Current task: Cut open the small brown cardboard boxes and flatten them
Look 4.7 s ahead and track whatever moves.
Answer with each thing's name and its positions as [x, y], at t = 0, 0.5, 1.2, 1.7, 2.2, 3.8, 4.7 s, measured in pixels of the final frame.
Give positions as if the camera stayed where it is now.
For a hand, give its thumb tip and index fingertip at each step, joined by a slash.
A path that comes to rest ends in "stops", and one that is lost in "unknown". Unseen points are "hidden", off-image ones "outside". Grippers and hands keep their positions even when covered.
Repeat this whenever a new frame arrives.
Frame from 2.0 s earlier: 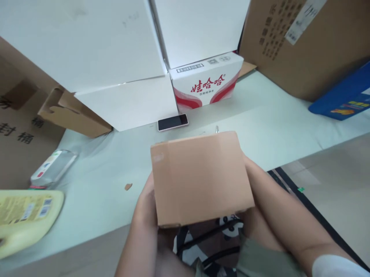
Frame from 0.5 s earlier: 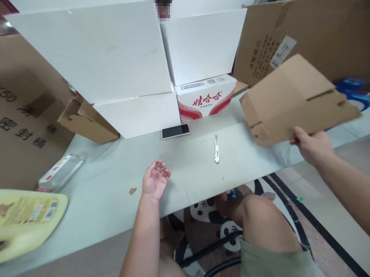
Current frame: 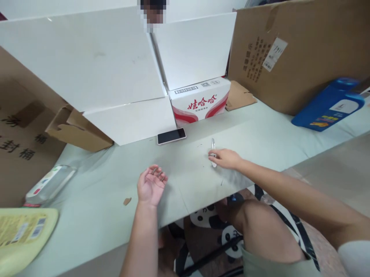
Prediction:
small brown cardboard box: [78, 131] [78, 131] [69, 140] [170, 180] [181, 163] [192, 146] [190, 177]
white utility knife: [213, 154] [152, 161] [52, 144] [183, 200] [215, 164] [231, 168] [214, 146]
left hand: [151, 168]/[155, 167] [108, 188]/[113, 185] [82, 202]/[89, 200] [109, 195]/[118, 180] [149, 168]/[154, 166] [177, 165]/[183, 176] [166, 166]/[164, 158]
right hand: [210, 158]/[211, 156] [168, 165]/[173, 162] [56, 149]/[70, 148] [194, 165]/[198, 171] [218, 160]/[204, 157] [215, 180]/[201, 163] [218, 153]/[223, 143]

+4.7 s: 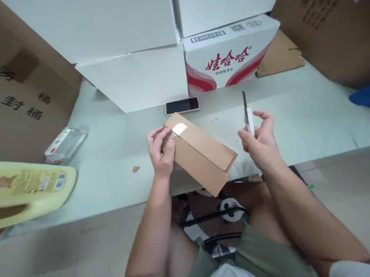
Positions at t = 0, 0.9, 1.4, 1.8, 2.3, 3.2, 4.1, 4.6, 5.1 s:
small brown cardboard box: [199, 154] [217, 154] [214, 153] [217, 153] [190, 144] [190, 132] [190, 147] [186, 146] [207, 175]
white utility knife: [249, 117] [229, 149] [221, 151] [254, 158] [236, 131] hidden hidden hidden [225, 117]
left hand: [172, 139]/[171, 130] [189, 143]/[182, 134] [190, 142]/[183, 133] [189, 143]/[181, 135] [163, 135]/[158, 130] [157, 141]/[164, 141] unknown
right hand: [241, 130]/[250, 117] [204, 150]/[205, 138] [206, 151]/[200, 145] [222, 150]/[220, 148] [236, 139]/[231, 125] [221, 140]/[223, 132] [239, 130]/[232, 131] [238, 127]/[232, 131] [226, 139]/[235, 140]

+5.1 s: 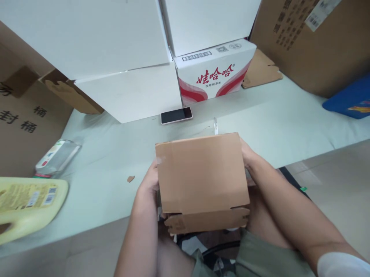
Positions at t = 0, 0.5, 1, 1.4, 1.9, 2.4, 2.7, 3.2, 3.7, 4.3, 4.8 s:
small brown cardboard box: [202, 182] [197, 167] [242, 116] [303, 60] [262, 71] stops
small brown cardboard box: [71, 94] [71, 94] [71, 94] [71, 94] [71, 94] [71, 94] [71, 94] [59, 95] [53, 120] [188, 163] [192, 161]
white utility knife: [216, 125] [216, 125] [216, 125] [216, 125] [214, 140] [136, 154] [73, 131] [48, 104] [56, 195] [233, 163] [245, 171]
left hand: [175, 163]/[172, 157] [158, 150]/[156, 147] [150, 147]/[155, 147] [154, 149]/[159, 150] [139, 155]/[146, 155] [83, 181]/[93, 179] [68, 187]/[78, 185] [64, 182]/[75, 179] [63, 201]/[61, 202] [144, 152]/[140, 139] [162, 152]/[159, 137]
right hand: [218, 146]/[226, 146] [235, 123]/[224, 129] [280, 146]/[277, 148] [305, 100]/[310, 100] [214, 138]/[217, 134] [159, 148]/[160, 145] [86, 132]/[90, 133] [61, 107]/[65, 108] [124, 152]/[127, 149] [231, 158]/[212, 156] [248, 186]/[222, 164]

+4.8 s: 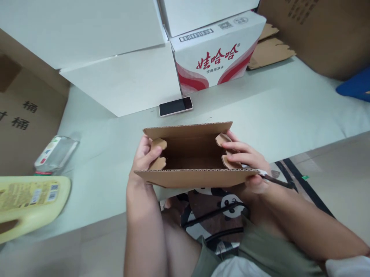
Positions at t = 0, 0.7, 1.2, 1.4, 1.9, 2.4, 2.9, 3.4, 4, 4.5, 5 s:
small brown cardboard box: [194, 156] [198, 153] [200, 151] [182, 140] [194, 128] [192, 134] [175, 142] [176, 143] [177, 146] [174, 145] [172, 145]
white utility knife: [266, 176] [259, 148] [259, 139] [252, 140] [236, 157] [237, 157] [214, 168] [215, 167] [235, 145] [221, 206] [211, 188]
left hand: [160, 147]/[158, 131] [159, 150]/[157, 151] [186, 183]/[180, 146] [162, 166]/[152, 138] [168, 147]/[174, 148] [186, 158]/[183, 148] [180, 168]/[187, 152] [175, 168]/[187, 153] [175, 169]/[187, 151] [181, 169]/[184, 156] [182, 168]/[185, 157]
right hand: [256, 182]/[227, 159] [235, 142]/[237, 131] [248, 130]/[232, 127] [247, 125]/[233, 129] [227, 148]/[212, 131] [225, 152]/[212, 143] [207, 166]/[193, 157] [209, 163]/[197, 154] [238, 140]/[245, 137] [221, 177]/[210, 162] [202, 165]/[194, 156]

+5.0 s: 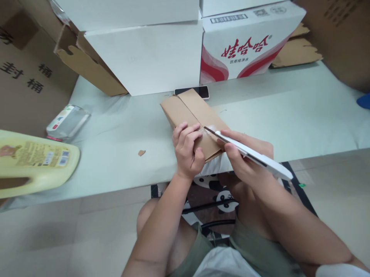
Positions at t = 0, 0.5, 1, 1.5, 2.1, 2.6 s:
small brown cardboard box: [194, 123] [195, 123] [198, 124] [198, 125] [190, 124] [181, 117]
white utility knife: [251, 154] [245, 155] [251, 163] [286, 161] [233, 126] [235, 114]
left hand: [200, 147]/[204, 137] [201, 147]/[205, 137] [201, 147]/[205, 138] [196, 147]/[201, 138] [181, 143]/[186, 137] [154, 132]/[154, 127]
right hand: [226, 144]/[217, 135] [223, 143]/[213, 138] [229, 149]/[218, 146] [272, 150]/[259, 136] [236, 130]/[230, 118] [218, 140]/[211, 131]

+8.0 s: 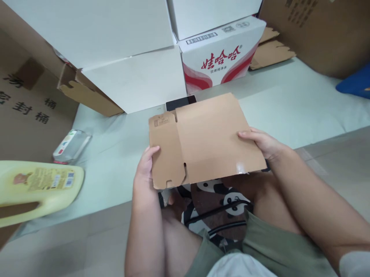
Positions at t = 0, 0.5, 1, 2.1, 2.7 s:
small brown cardboard box: [205, 141] [330, 68] [266, 60] stops
small brown cardboard box: [88, 93] [88, 93] [88, 93] [51, 120] [112, 136]
white utility knife: [221, 127] [221, 127] [221, 127] [35, 105] hidden
left hand: [161, 146]/[161, 142] [155, 140]/[161, 138] [155, 137]/[160, 137] [90, 166]/[101, 163] [71, 177]/[75, 173]
right hand: [236, 134]/[230, 134] [330, 110]/[347, 114] [259, 92]/[260, 89] [82, 107]/[77, 104] [149, 116]/[150, 115]

